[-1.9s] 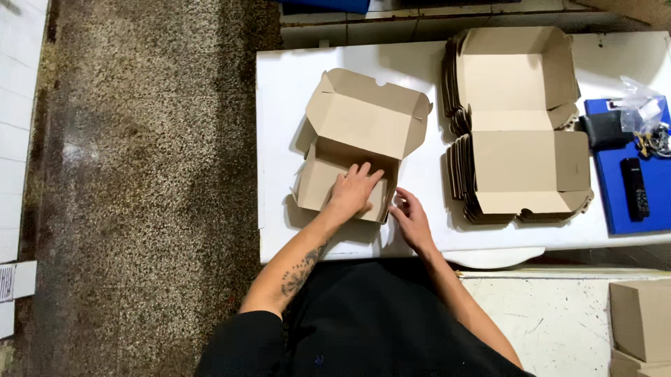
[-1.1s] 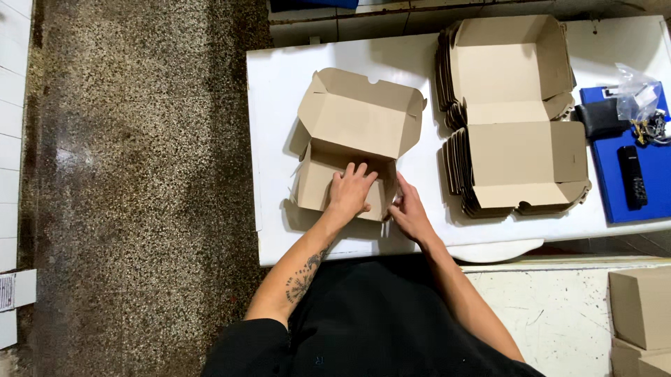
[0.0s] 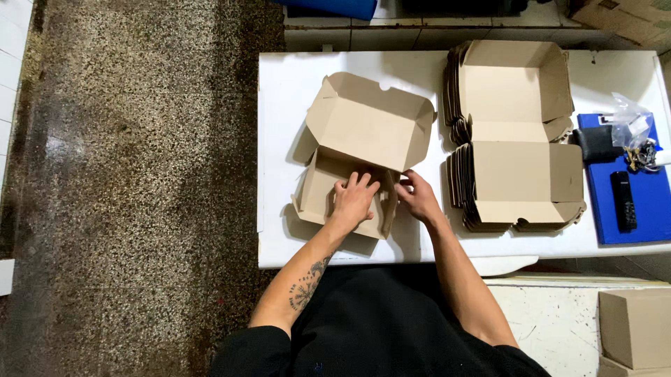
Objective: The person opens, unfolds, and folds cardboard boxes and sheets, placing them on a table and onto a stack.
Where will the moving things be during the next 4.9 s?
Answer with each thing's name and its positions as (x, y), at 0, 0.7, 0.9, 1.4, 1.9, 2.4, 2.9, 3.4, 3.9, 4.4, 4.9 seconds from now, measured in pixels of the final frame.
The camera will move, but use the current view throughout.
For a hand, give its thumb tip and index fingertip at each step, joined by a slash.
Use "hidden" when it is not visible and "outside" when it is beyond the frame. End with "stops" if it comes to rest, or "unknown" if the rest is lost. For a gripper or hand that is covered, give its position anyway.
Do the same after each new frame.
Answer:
brown cardboard clamshell box: (362, 157) (361, 154) (359, 160) (363, 160) (391, 156) (416, 149) (485, 206) (585, 200) (528, 144) (554, 117) (555, 115)
left hand: (370, 216)/(376, 187) (327, 186)/(328, 173) (309, 204)/(301, 181) (312, 215)/(294, 191) (344, 236)/(327, 205) (347, 163)/(346, 142) (490, 151)/(539, 135) (591, 48)/(613, 63) (485, 35)/(483, 19) (475, 45)/(474, 36) (472, 67)/(472, 54)
right hand: (394, 182)/(396, 175) (388, 204)/(403, 182) (396, 207)/(402, 192) (391, 239)/(397, 214) (396, 221)/(399, 227) (465, 209)/(464, 191) (532, 212)/(526, 187) (658, 278)/(591, 228) (559, 251)/(565, 243) (545, 212)/(565, 214) (521, 196)/(538, 196)

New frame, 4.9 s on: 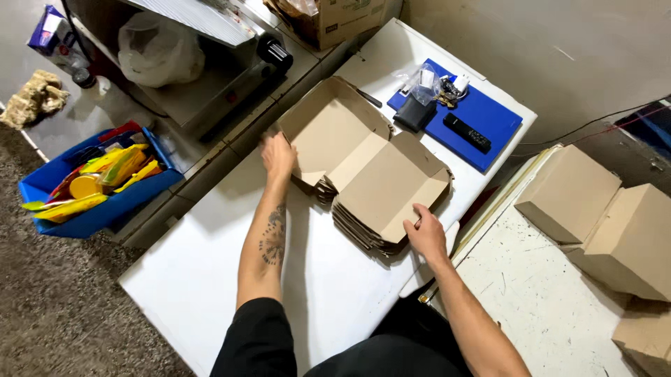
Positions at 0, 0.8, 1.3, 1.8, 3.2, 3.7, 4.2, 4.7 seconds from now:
brown cardboard clamshell box: (631, 241) (631, 241) (631, 241) (631, 241) (621, 229) (604, 227) (487, 247) (359, 254)
left hand: (291, 147)/(282, 138) (320, 160)/(315, 137) (321, 164)/(318, 155) (326, 171)/(323, 163) (664, 254)/(605, 249) (631, 267)/(593, 252) (542, 341)/(509, 303) (311, 361)/(294, 317)
right hand: (402, 222)/(414, 206) (402, 231)/(408, 216) (388, 233)/(390, 227) (412, 252)/(391, 238) outside/(575, 374) outside/(582, 376) (553, 326)/(549, 299) (413, 310)/(410, 276)

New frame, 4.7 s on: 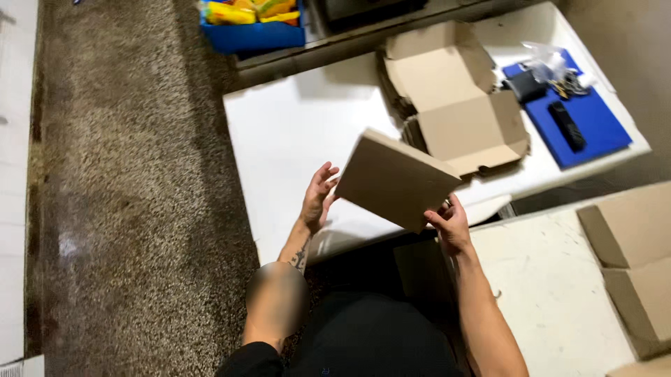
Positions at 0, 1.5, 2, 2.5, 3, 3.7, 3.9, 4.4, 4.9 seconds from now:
brown cardboard clamshell box: (396, 180) (342, 153) (345, 145) (335, 132) (337, 132) (339, 133) stops
left hand: (330, 183)/(329, 164) (306, 188)/(299, 169) (316, 185)/(299, 157) (316, 181)/(293, 155) (317, 191)/(307, 177) (318, 200)/(306, 175) (315, 195)/(304, 172) (309, 158)/(301, 157) (306, 161)/(300, 153)
right hand: (423, 212)/(435, 190) (376, 158)/(374, 142) (374, 145)/(368, 121) (369, 100)/(370, 103) (384, 162)/(381, 155) (392, 174)/(384, 147) (393, 166)/(384, 145) (373, 132)/(372, 131) (377, 136)/(371, 127)

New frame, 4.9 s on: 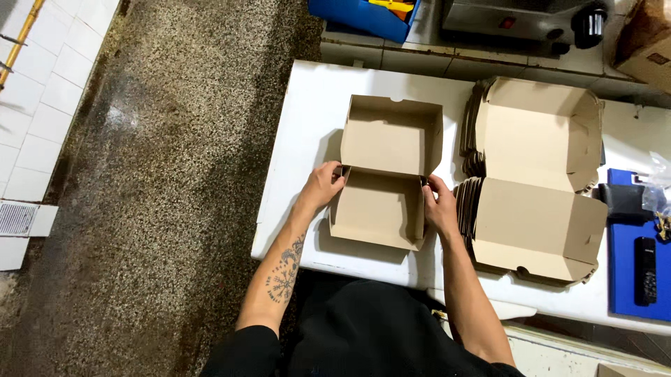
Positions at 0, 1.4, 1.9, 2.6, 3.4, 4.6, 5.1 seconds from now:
brown cardboard clamshell box: (386, 172) (332, 192) (333, 188) (332, 185) (348, 163) (357, 172) (356, 173)
left hand: (343, 178)/(340, 166) (374, 208)/(380, 180) (367, 216)/(387, 186) (362, 217)/(389, 190) (376, 228)/(389, 204) (345, 142)/(346, 138) (306, 124)/(319, 107)
right hand: (427, 187)/(427, 174) (413, 219)/(421, 212) (409, 222)/(417, 207) (401, 233)/(422, 201) (411, 209)/(408, 201) (393, 248)/(436, 232) (379, 246)/(382, 241)

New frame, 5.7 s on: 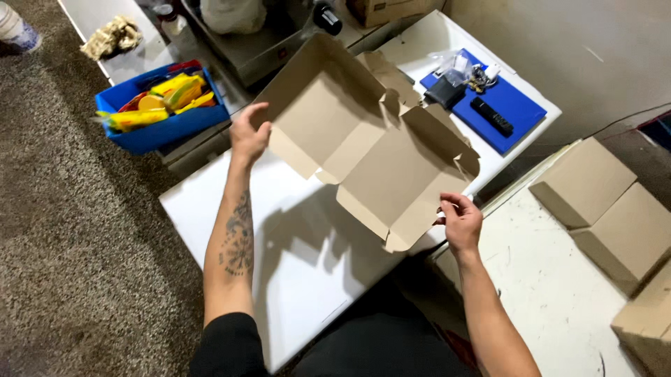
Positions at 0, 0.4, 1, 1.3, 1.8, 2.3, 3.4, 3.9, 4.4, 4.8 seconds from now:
brown cardboard clamshell box: (362, 147) (390, 118) (386, 127) (392, 127) (393, 120) stops
brown cardboard clamshell box: (582, 182) (582, 182) (582, 182) (582, 182) (582, 182) (582, 182) (574, 174) (525, 201) (443, 239) (357, 246)
left hand: (268, 125)/(267, 103) (325, 81)/(324, 53) (318, 103)/(314, 89) (349, 95)/(345, 80) (408, 195)/(409, 183) (502, 234)/(508, 227) (576, 223)/(598, 201) (513, 238)/(531, 212) (427, 277)/(444, 262) (350, 308)/(314, 255)
right hand: (442, 204)/(441, 196) (455, 164)/(457, 155) (440, 172)/(441, 165) (442, 203)/(441, 195) (471, 304)/(467, 298) (521, 343)/(517, 335) (568, 311)/(561, 305) (552, 291)/(548, 286) (507, 235)/(494, 219) (399, 235)/(392, 214)

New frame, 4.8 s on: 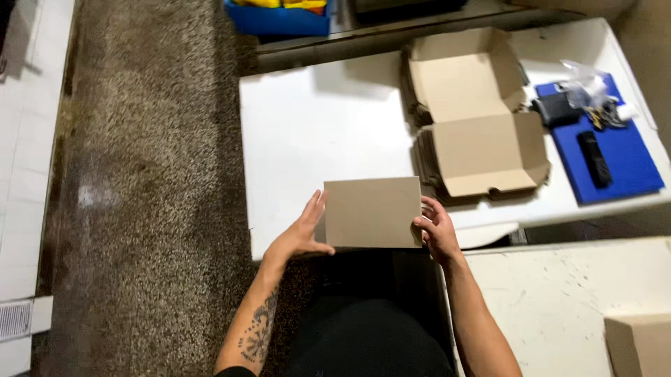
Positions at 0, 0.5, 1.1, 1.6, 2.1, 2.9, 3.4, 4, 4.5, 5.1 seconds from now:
brown cardboard clamshell box: (373, 213) (341, 183) (347, 159) (339, 143) (337, 149) (339, 148) (340, 149) (342, 164) (335, 141) (334, 141)
left hand: (334, 253)/(328, 191) (301, 181)/(298, 168) (306, 161)/(294, 143) (297, 178)/(292, 156) (290, 183)/(298, 168) (313, 196)/(298, 186) (306, 198)/(298, 184) (312, 204)/(296, 186) (357, 197)/(353, 197) (273, 166)/(272, 166)
right hand: (414, 219)/(420, 198) (363, 180)/(371, 165) (380, 137)/(379, 131) (384, 170)/(380, 132) (380, 194)/(384, 162) (385, 175)/(383, 164) (390, 177)/(385, 162) (389, 187)/(392, 167) (377, 177)/(376, 168) (360, 216)/(349, 194)

